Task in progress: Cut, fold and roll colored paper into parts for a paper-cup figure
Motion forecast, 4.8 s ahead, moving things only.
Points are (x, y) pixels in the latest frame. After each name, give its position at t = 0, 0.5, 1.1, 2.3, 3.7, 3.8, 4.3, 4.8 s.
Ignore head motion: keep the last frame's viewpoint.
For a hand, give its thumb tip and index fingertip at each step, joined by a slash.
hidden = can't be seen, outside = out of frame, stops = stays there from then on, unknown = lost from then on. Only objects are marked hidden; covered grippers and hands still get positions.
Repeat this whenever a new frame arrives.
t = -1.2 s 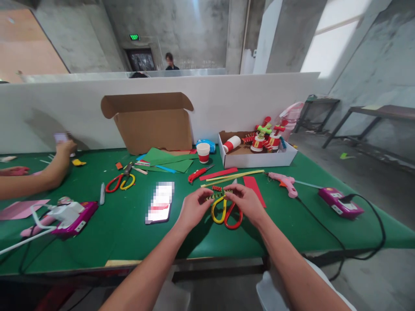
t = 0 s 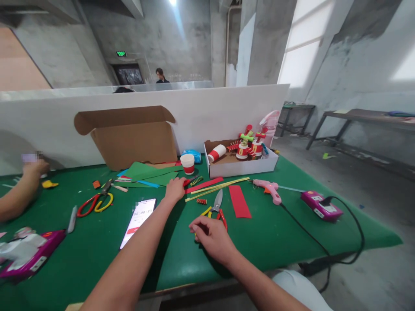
long yellow paper strip: (220, 186) (220, 186) (225, 183) (240, 187) (207, 211) (202, 223) (203, 222) (205, 241)
left hand: (181, 186)/(186, 181) (193, 179)/(198, 180) (203, 186)/(204, 190) (214, 185)/(213, 188) (213, 230)/(215, 245) (217, 236)/(222, 253) (209, 230)/(214, 239) (211, 244)/(215, 254)
right hand: (193, 225)/(188, 230) (190, 228)/(184, 233) (194, 228)/(186, 231) (195, 240)/(193, 238) (201, 209)/(196, 205) (200, 208)/(195, 213) (203, 205)/(198, 212) (206, 206)/(200, 215)

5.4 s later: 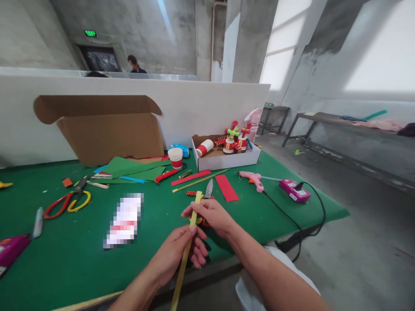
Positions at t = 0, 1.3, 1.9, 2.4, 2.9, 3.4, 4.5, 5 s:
long yellow paper strip: (187, 248) (204, 175) stops
wide red paper rectangle: (226, 187) (226, 187) (226, 187) (226, 187) (230, 187) (230, 187) (196, 195) (186, 213)
left hand: (203, 224)/(205, 237) (184, 194)/(187, 206) (188, 178)/(189, 176) (227, 197)/(226, 199) (230, 199)/(228, 198) (227, 195)/(226, 197) (176, 206)/(186, 209) (187, 235)/(183, 223)
right hand: (190, 201)/(184, 214) (239, 170)/(238, 173) (199, 203)/(192, 208) (191, 230)/(180, 230) (198, 217)/(187, 215) (195, 216)/(184, 214) (203, 191)/(203, 193) (204, 187)/(202, 197)

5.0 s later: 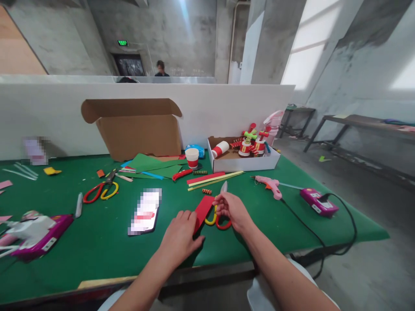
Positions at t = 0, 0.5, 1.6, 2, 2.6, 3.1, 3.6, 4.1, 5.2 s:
wide red paper rectangle: (202, 213) (211, 200) (202, 225) (203, 226) (202, 228) (202, 227) (202, 226) (201, 226) (204, 216)
left hand: (200, 234)/(198, 222) (198, 215)/(202, 215) (205, 210)/(201, 216) (205, 208)/(202, 214) (205, 208)/(202, 216) (202, 208)/(201, 214) (204, 210)/(201, 218) (202, 207)/(200, 213) (198, 209)/(199, 211)
right hand: (219, 189)/(217, 199) (212, 194)/(211, 201) (202, 204)/(194, 205) (204, 203)/(196, 205) (202, 205)/(194, 206) (202, 204)/(195, 207) (202, 204)/(194, 207) (201, 205)/(194, 209) (205, 204)/(207, 217)

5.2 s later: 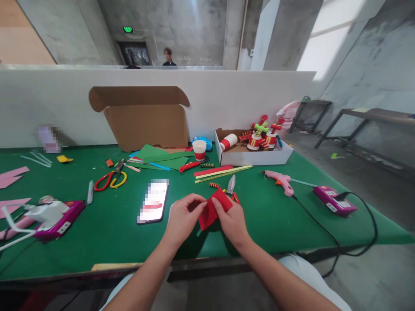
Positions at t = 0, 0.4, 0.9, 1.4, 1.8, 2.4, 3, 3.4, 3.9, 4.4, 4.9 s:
right hand: (214, 198)/(215, 211) (212, 201)/(211, 209) (211, 202)/(209, 210) (212, 200)/(211, 207) (211, 201)/(211, 209) (211, 201)/(212, 209) (210, 199)/(210, 204) (213, 197)/(213, 202) (215, 197)/(217, 205) (212, 201)/(214, 211) (212, 199)/(215, 205)

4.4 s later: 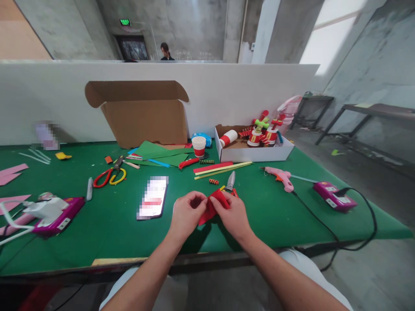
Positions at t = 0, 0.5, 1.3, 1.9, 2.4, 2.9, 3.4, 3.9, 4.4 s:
wide red paper rectangle: (213, 207) (215, 204) (215, 202) (212, 211) (214, 214) (213, 217) (216, 219) (221, 208) (219, 201)
left hand: (208, 200)/(208, 203) (210, 198)/(207, 201) (210, 196)/(205, 198) (204, 196)/(205, 200) (207, 200)/(207, 206) (208, 201)/(209, 205) (209, 206)/(212, 212) (215, 224)/(207, 237) (211, 200)/(207, 193)
right hand: (211, 197)/(214, 207) (212, 195)/(214, 201) (214, 193)/(216, 198) (212, 197)/(215, 203) (212, 197)/(217, 205) (212, 197)/(216, 205) (213, 198)/(217, 203) (221, 189)/(224, 196) (223, 185)/(222, 190)

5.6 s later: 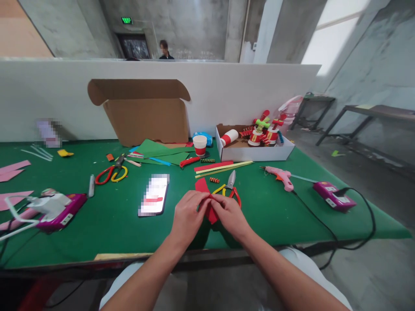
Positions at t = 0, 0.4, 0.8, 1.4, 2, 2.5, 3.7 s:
wide red paper rectangle: (206, 198) (204, 195) (206, 196) (207, 196) (206, 194) (208, 198) (214, 188)
right hand: (210, 199)/(200, 202) (210, 202)/(204, 209) (209, 201)/(204, 211) (211, 200)/(204, 208) (209, 200)/(200, 201) (211, 198)/(206, 200) (216, 190)/(217, 195)

